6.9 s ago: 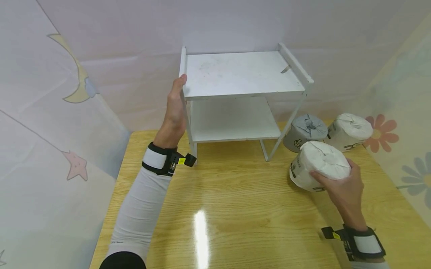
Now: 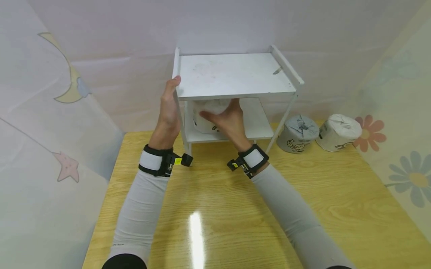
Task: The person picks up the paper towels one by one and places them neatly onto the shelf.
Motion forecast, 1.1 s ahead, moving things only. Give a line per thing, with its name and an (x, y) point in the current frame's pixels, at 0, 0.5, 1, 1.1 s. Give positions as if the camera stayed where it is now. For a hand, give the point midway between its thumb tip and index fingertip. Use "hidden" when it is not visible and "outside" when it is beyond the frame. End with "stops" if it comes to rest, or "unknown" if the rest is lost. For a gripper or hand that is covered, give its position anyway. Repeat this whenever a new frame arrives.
right hand: (220, 98) (209, 95) (209, 98) (211, 100)

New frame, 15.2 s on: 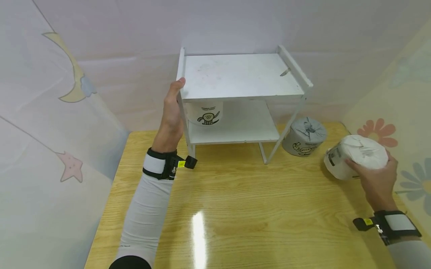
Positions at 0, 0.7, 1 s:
white wrapped paper roll: (354, 157) (350, 160) (346, 163)
right hand: (372, 155) (368, 161) (364, 163)

